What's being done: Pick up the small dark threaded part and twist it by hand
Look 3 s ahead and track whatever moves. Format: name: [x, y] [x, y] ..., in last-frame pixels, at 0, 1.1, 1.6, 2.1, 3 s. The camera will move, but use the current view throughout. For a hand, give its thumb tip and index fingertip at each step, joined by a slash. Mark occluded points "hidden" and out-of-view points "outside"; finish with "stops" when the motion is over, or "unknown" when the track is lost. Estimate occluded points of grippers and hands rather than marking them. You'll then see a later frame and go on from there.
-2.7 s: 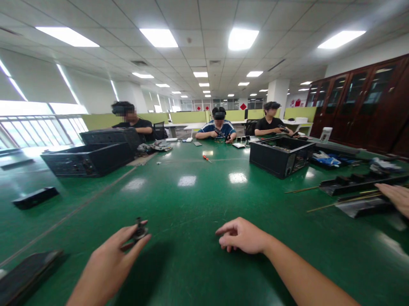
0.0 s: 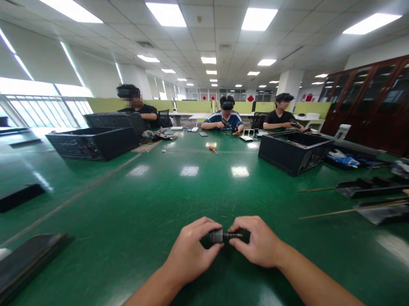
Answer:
dark metal shaft with round head: [218, 236] [218, 234] [218, 235] [216, 233] [213, 228]
small dark coil spring: [232, 235] [230, 233] [230, 233] [234, 231] [238, 226]
left hand: [218, 240]/[224, 230] [218, 239]/[224, 229] [219, 239]/[223, 228] [217, 236]/[221, 226] [214, 233]/[218, 223]
right hand: [234, 241]/[231, 239] [234, 240]/[231, 236] [233, 240]/[229, 236] [233, 236]/[232, 235] [236, 233]/[234, 231]

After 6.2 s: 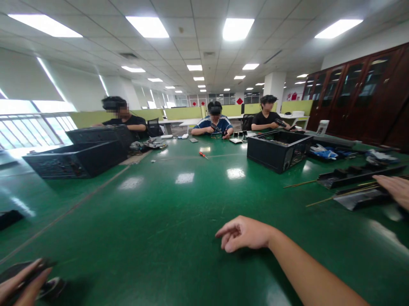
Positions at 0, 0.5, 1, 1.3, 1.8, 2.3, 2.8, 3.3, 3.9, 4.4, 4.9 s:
dark metal shaft with round head: [51, 287] [124, 265] [178, 248] [205, 240] [201, 244] [203, 246] [202, 246] [202, 246] [201, 246] [198, 243] [199, 243]
right hand: [227, 256]/[214, 240] [226, 258]/[214, 239] [224, 253]/[214, 233] [223, 253]/[218, 230] [218, 260]/[217, 248] [215, 252]/[217, 251] [216, 252]/[218, 251] [218, 253]/[219, 250] [218, 252]/[219, 249] [221, 250]/[221, 248] [225, 248]/[223, 245]

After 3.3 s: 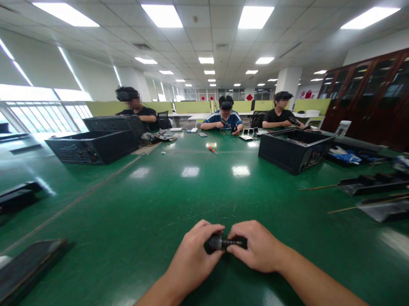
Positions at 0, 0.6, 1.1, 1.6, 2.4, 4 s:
dark metal shaft with round head: [217, 243] [216, 243] [214, 240] [214, 239] [212, 230] [63, 278]
small dark coil spring: [233, 242] [233, 243] [235, 241] [236, 240] [242, 232] [238, 241]
left hand: [218, 249]/[225, 233] [216, 248]/[224, 230] [213, 245]/[222, 228] [213, 245]/[222, 229] [210, 238]/[215, 221] unknown
right hand: [231, 250]/[232, 248] [232, 250]/[232, 246] [234, 248]/[235, 246] [238, 246]/[237, 243] [242, 239]/[241, 237] [242, 248]/[234, 248]

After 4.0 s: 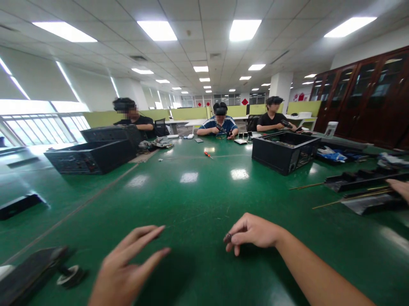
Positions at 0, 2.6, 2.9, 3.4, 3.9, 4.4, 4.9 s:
dark metal shaft with round head: [69, 275] [138, 232] [213, 227] [209, 235] stops
right hand: [230, 245]/[225, 246] [237, 278]/[221, 256] [223, 258]/[225, 228] [223, 250]/[221, 234] [226, 246]/[224, 240] [222, 240]/[221, 241] [222, 241]/[220, 241]

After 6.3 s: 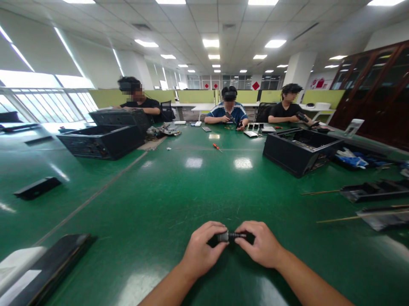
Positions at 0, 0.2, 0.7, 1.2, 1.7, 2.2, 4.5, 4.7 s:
dark metal shaft with round head: [224, 236] [224, 237] [224, 235] [223, 234] [223, 232] [221, 232] [116, 254] [116, 254]
right hand: [237, 240]/[237, 238] [238, 240]/[237, 238] [240, 237]/[239, 236] [241, 237]/[240, 235] [242, 236]/[240, 234] [243, 237]/[242, 235] [249, 260]/[234, 249] [248, 255]/[233, 245]

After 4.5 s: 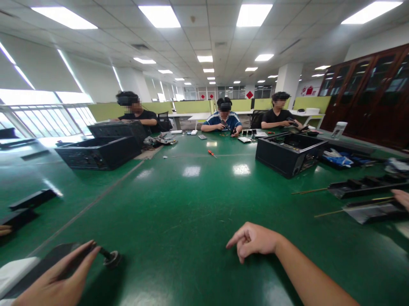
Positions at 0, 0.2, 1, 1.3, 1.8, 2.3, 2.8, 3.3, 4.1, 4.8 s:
dark metal shaft with round head: [111, 257] [111, 257] [108, 257] [180, 223] [211, 223] [212, 229] [211, 234] stops
right hand: [239, 260]/[226, 251] [238, 255]/[226, 247] [241, 235]/[226, 240] [229, 237]/[225, 236] [221, 240]/[218, 224] [221, 235]/[221, 236] [221, 241]/[223, 239] [223, 243]/[224, 240] [225, 242]/[226, 239] [225, 240]/[227, 237]

